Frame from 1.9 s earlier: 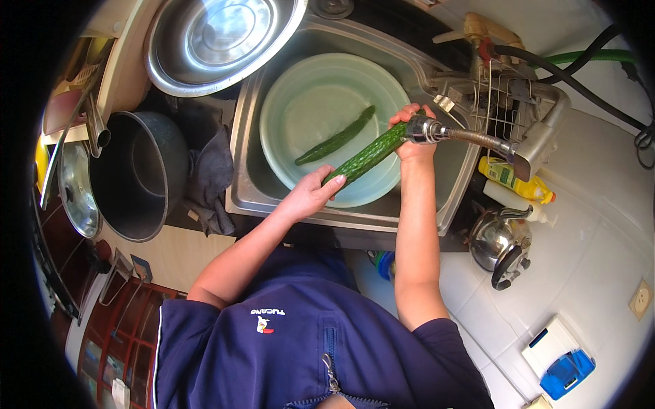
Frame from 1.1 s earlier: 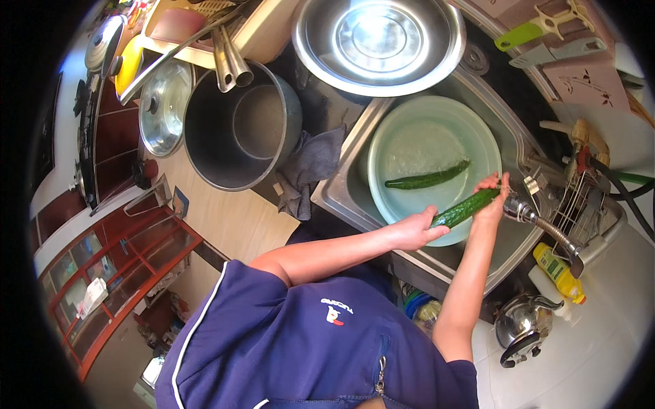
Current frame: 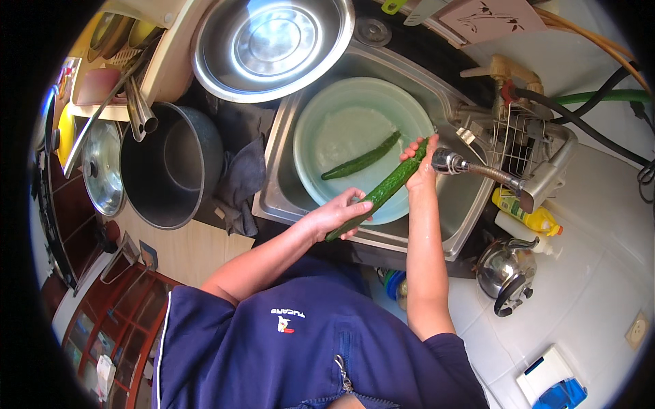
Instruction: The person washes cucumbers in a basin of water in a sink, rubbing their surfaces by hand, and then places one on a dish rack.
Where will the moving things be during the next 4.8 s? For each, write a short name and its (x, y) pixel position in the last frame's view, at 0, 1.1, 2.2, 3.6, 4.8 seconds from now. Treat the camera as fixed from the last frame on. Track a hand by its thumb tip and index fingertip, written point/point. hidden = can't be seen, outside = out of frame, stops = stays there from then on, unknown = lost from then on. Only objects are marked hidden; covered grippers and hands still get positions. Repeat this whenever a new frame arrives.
long bumpy dark green cucumber: (385, 190) (386, 178) (402, 161) (392, 163) (402, 177)
left hand: (369, 204)/(366, 202) (367, 225)/(364, 182) (394, 156)/(388, 155) (389, 154)/(397, 154) (393, 185)/(397, 187)
right hand: (434, 135)/(421, 141) (408, 136)/(408, 144) (405, 150)/(413, 142) (402, 162)/(408, 153) (442, 142)/(433, 146)

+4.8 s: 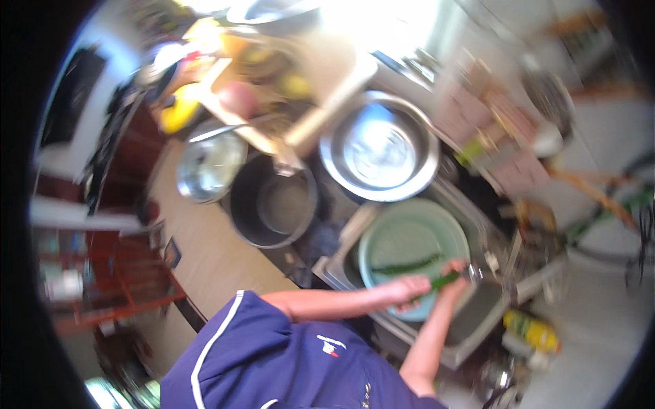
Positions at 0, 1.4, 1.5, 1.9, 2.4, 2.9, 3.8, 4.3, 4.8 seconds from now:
long bumpy dark green cucumber: (435, 284) (431, 259) (425, 267) (428, 271) (421, 271) (443, 266) (457, 270) (453, 274) (450, 268)
left hand: (428, 286)/(429, 289) (411, 279)/(409, 271) (406, 288)/(402, 275) (399, 296)/(399, 279) (393, 277)/(391, 268) (413, 236)/(413, 241) (437, 238)/(447, 248) (433, 245)/(451, 255) (431, 246)/(450, 252)
right hand: (472, 263)/(465, 265) (425, 253)/(421, 258) (430, 253)/(425, 257) (434, 256)/(434, 258) (479, 253)/(463, 252) (476, 283)/(477, 267) (489, 289)/(478, 288) (466, 292)/(472, 288) (455, 299)/(456, 287)

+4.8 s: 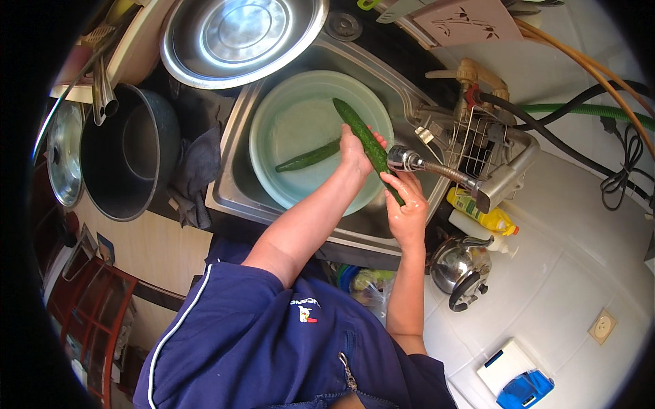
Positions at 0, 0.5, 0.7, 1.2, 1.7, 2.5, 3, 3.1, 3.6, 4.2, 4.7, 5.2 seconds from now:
long bumpy dark green cucumber: (372, 149) (375, 154) (375, 152) (375, 161) (377, 165) (378, 153) (369, 150) (369, 148) (373, 171) (391, 177) (403, 193) (393, 186)
left hand: (343, 124)/(369, 128) (350, 129)/(375, 133) (348, 125)/(375, 131) (354, 123)/(372, 134) (358, 128)/(372, 141) (365, 125)/(366, 129) (371, 122)/(371, 130) (361, 108)/(369, 120) (351, 108)/(356, 118) (357, 110)/(372, 113) (382, 126)/(391, 123) (368, 112)/(382, 116)
right hand: (389, 191)/(386, 176) (383, 197)/(397, 173) (385, 197)/(400, 176) (401, 194)/(385, 193) (443, 165)/(443, 160) (432, 164)/(439, 158) (392, 179)/(385, 178) (401, 185)/(379, 183) (382, 221)/(395, 207) (412, 227)/(400, 230) (432, 240)/(418, 247) (421, 230)/(408, 237)

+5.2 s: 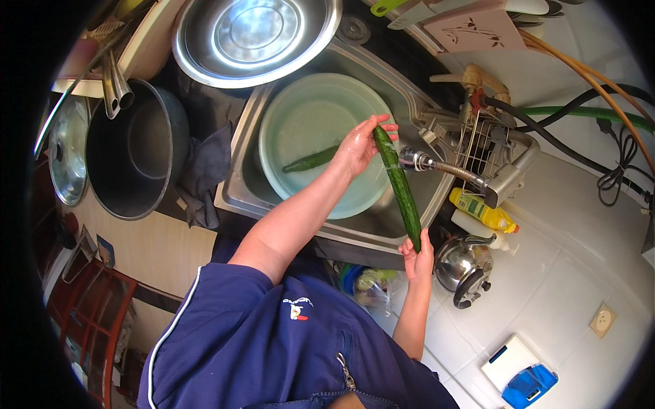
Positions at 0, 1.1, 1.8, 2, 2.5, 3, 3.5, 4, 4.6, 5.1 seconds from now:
long bumpy dark green cucumber: (400, 186) (131, 172) hidden hidden hidden hidden hidden hidden hidden hidden
smoother curved green cucumber: (319, 157) (319, 157) (319, 157) (319, 157) (319, 157) (319, 157) (330, 149) (350, 165) (353, 158) (362, 184)
right hand: (427, 228)/(414, 235) (345, 152)/(332, 154) (327, 169)/(323, 170) (324, 169)/(320, 171) (321, 175)/(316, 177) (338, 166)/(337, 165) (323, 144)/(331, 145) (357, 127)/(352, 136) (397, 128)/(381, 113) (397, 131)/(391, 142)

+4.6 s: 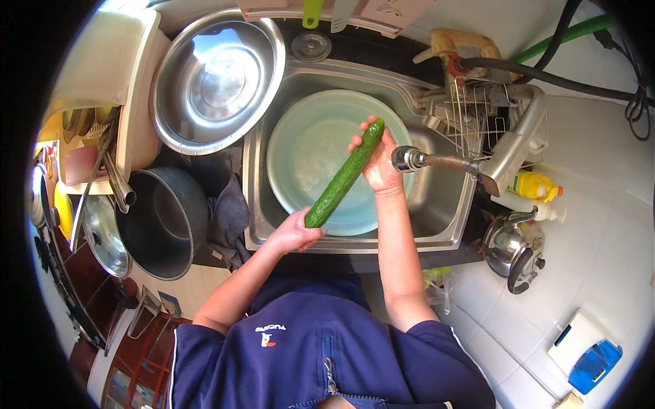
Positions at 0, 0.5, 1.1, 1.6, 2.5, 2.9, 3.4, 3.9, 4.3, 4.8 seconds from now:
smoother curved green cucumber: (346, 177) (364, 202) (350, 170) (346, 179) (363, 193) (354, 184) (355, 166) (356, 186) (354, 193) (346, 190)
left hand: (322, 231)/(321, 217) (342, 250)/(346, 234) (334, 182)/(340, 200) (334, 185)/(341, 204) (345, 230)/(342, 195) (332, 232)/(332, 189) (335, 219)/(337, 191) (335, 206)/(338, 196) (341, 235)/(332, 206) (331, 239)/(325, 215)
right hand: (391, 127)/(370, 117) (396, 129)/(393, 143) (345, 149)/(348, 154) (345, 152)/(345, 158) (382, 135)/(379, 132) (367, 122)/(362, 133) (345, 167)/(349, 170) (383, 135)/(380, 142) (389, 132)/(380, 143) (383, 131)/(369, 136)

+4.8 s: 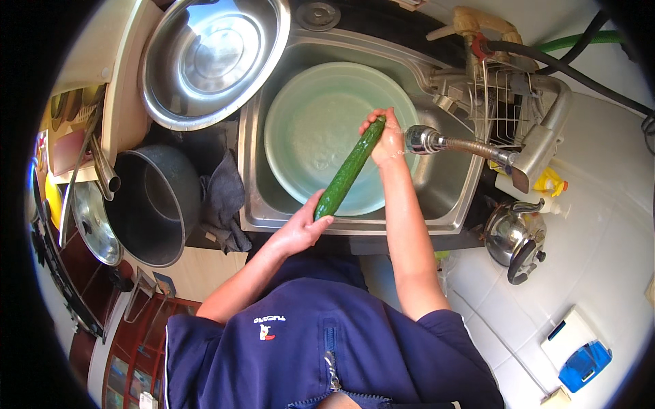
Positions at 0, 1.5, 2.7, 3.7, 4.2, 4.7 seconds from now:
smoother curved green cucumber: (350, 169) (348, 166) (356, 185) (394, 136) (397, 141) (387, 153)
left hand: (332, 220)/(326, 194) (324, 209)/(314, 180) (323, 189)/(339, 211) (361, 113)/(339, 119) (395, 114)/(381, 116) (377, 109)/(378, 115)
right hand: (391, 108)/(376, 113) (394, 118)/(398, 113) (419, 117)/(413, 124) (448, 131)/(436, 129) (416, 156)/(416, 148) (398, 187)/(410, 163)

